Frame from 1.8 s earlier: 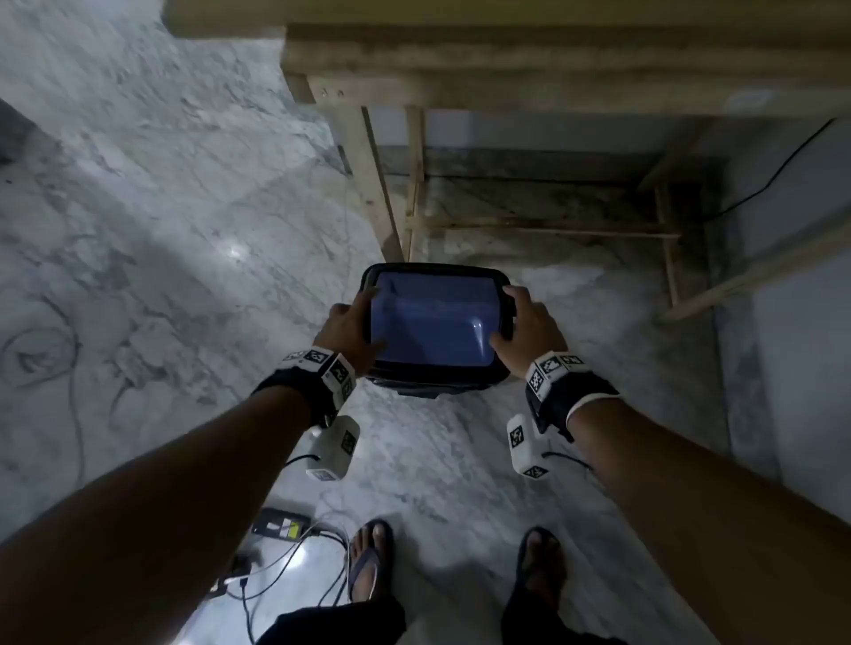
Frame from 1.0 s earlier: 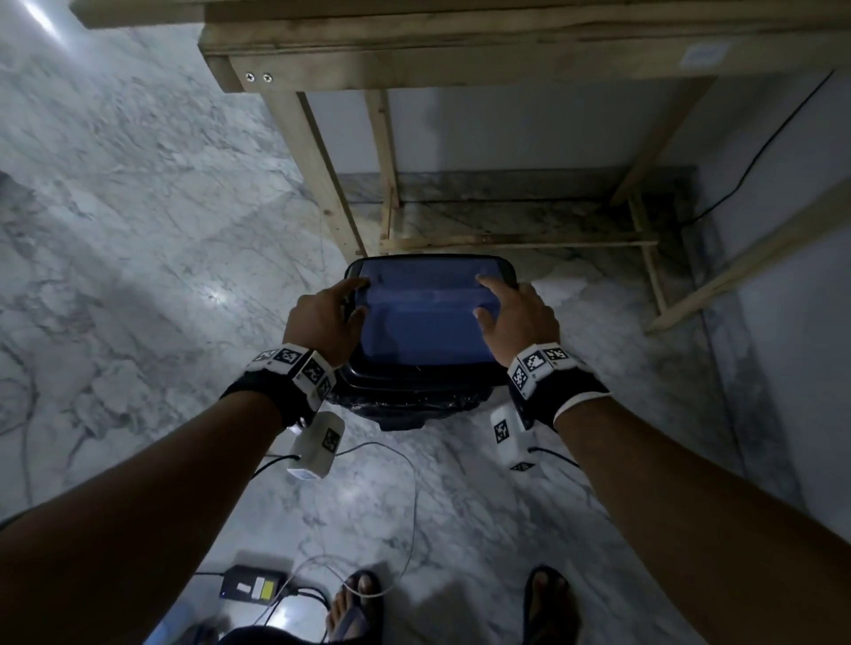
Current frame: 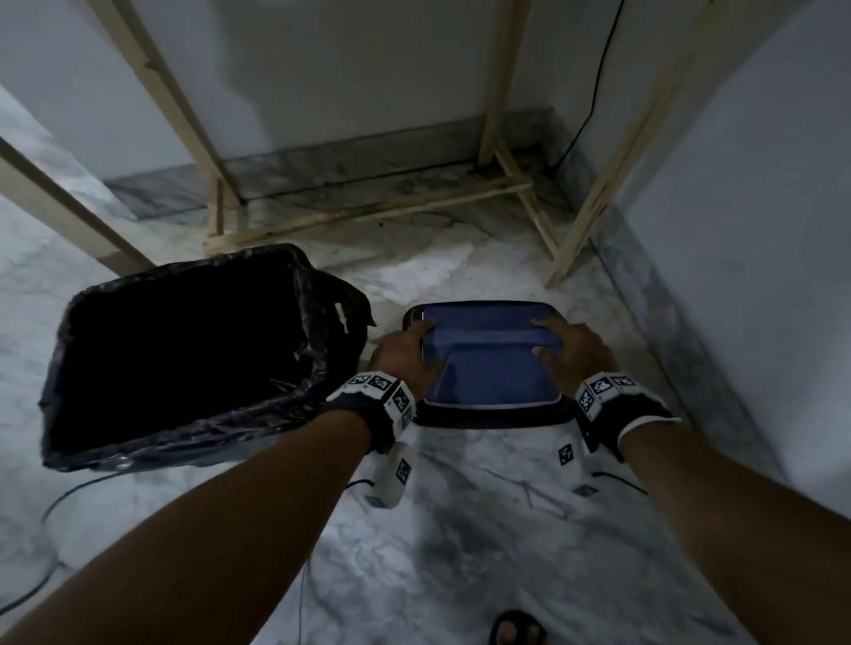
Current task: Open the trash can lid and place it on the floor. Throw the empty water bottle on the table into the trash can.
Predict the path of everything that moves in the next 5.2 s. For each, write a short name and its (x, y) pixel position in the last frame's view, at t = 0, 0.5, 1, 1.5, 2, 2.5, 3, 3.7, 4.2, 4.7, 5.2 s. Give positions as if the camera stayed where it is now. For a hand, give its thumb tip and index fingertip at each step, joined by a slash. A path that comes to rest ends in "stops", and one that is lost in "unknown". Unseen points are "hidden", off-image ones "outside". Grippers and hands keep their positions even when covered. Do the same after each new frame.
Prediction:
blue trash can lid with black rim: (488, 362) (484, 387) stops
clear bottle with dark blue cap: hidden hidden hidden outside outside outside outside hidden hidden (80, 390) hidden
clear bottle with dark blue cap: hidden hidden hidden outside outside outside outside hidden outside (221, 367) hidden
left hand: (440, 357)/(432, 319) (448, 389)/(437, 352) (431, 308)/(426, 268) unknown
right hand: (534, 349)/(533, 323) (527, 379)/(526, 356) (520, 297)/(537, 244) unknown

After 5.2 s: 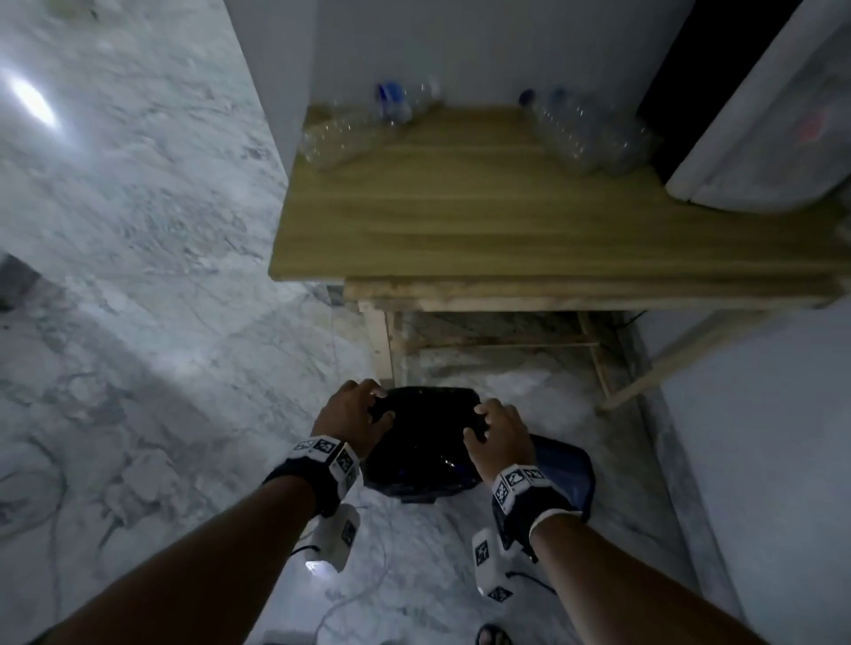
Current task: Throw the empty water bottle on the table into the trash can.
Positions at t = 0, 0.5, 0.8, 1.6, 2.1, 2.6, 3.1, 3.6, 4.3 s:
clear ribbed bottle with white cap: (348, 136) (348, 136) (348, 136) (370, 138) (402, 144) (424, 167) (458, 281) (461, 447) hidden
clear bottle with blue label: (382, 97) (382, 97) (382, 97) (382, 97) (388, 101) (343, 111) (324, 301) (377, 443) hidden
left hand: (394, 412)/(385, 398) (386, 206)/(373, 192) (360, 128)/(345, 110) (303, 99)/(301, 90) (364, 131)/(355, 93) (337, 119)/(315, 84) (323, 313)/(305, 259) (381, 463)/(372, 423) (403, 444)/(391, 415)
right hand: (465, 428)/(474, 414) (491, 244)/(504, 230) (461, 141)/(470, 129) (361, 160)/(341, 127) (406, 179)/(380, 140) (414, 188)/(402, 149) (438, 305)/(464, 237) (467, 458)/(475, 420) (466, 463)/(474, 437)

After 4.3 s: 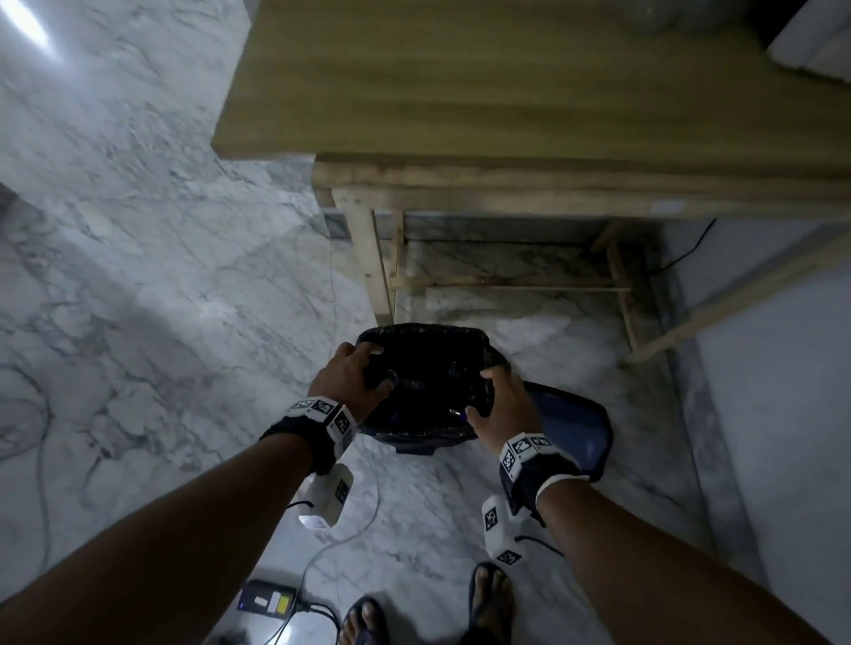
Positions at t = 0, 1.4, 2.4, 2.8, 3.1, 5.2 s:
clear bottle with dark blue cap: outside outside outside (446, 11) (353, 152) hidden
clear bottle with light blue cap: outside outside outside (651, 33) (555, 168) (458, 387)
left hand: (393, 384)/(381, 350) outside outside outside (308, 150)/(284, 73) unknown
right hand: (468, 410)/(480, 381) outside outside outside (585, 185)/(648, 130) (709, 63)/(748, 45)

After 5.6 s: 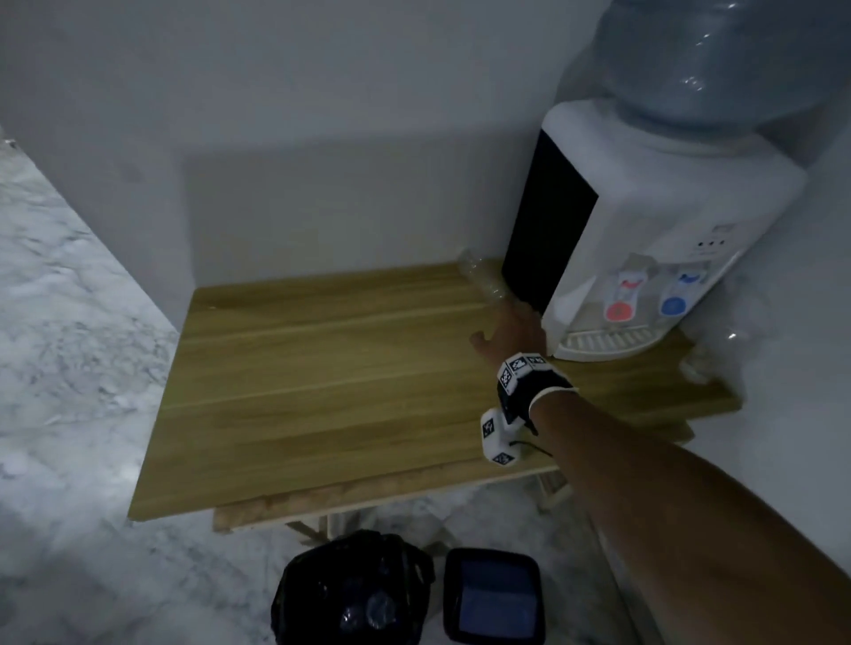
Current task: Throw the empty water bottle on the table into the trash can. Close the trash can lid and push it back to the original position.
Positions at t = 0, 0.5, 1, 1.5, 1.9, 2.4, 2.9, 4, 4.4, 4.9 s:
blue trash can lid with black rim: (493, 597) (493, 597) (493, 597) (493, 597) (493, 597) (493, 597) (493, 597) (492, 603) (508, 606) (509, 578)
small clear plastic bottle: (484, 278) hidden hidden hidden hidden (353, 593) (353, 593) (353, 593) (353, 593) hidden

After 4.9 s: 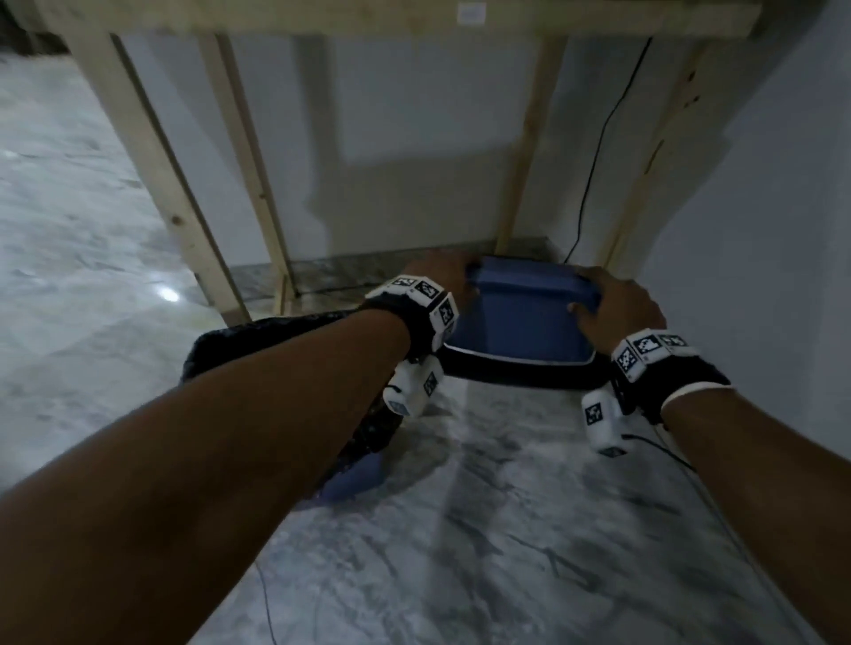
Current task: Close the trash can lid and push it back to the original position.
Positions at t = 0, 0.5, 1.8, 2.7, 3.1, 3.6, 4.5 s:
blue trash can lid with black rim: (521, 319) (324, 319) (271, 372) (281, 368) (279, 364) (285, 361) (289, 361)
left hand: (476, 289)/(475, 261) (260, 297)/(260, 272) (197, 354)/(197, 326) (209, 349)/(207, 320) (203, 347)/(204, 316) (202, 414)/(186, 370) (168, 399)/(173, 390)
right hand: (570, 306)/(578, 275) (375, 283)/(378, 256) (323, 348)/(323, 310) (334, 341)/(338, 302) (331, 341)/(335, 291) (351, 378)/(362, 327) (386, 362)/(376, 351)

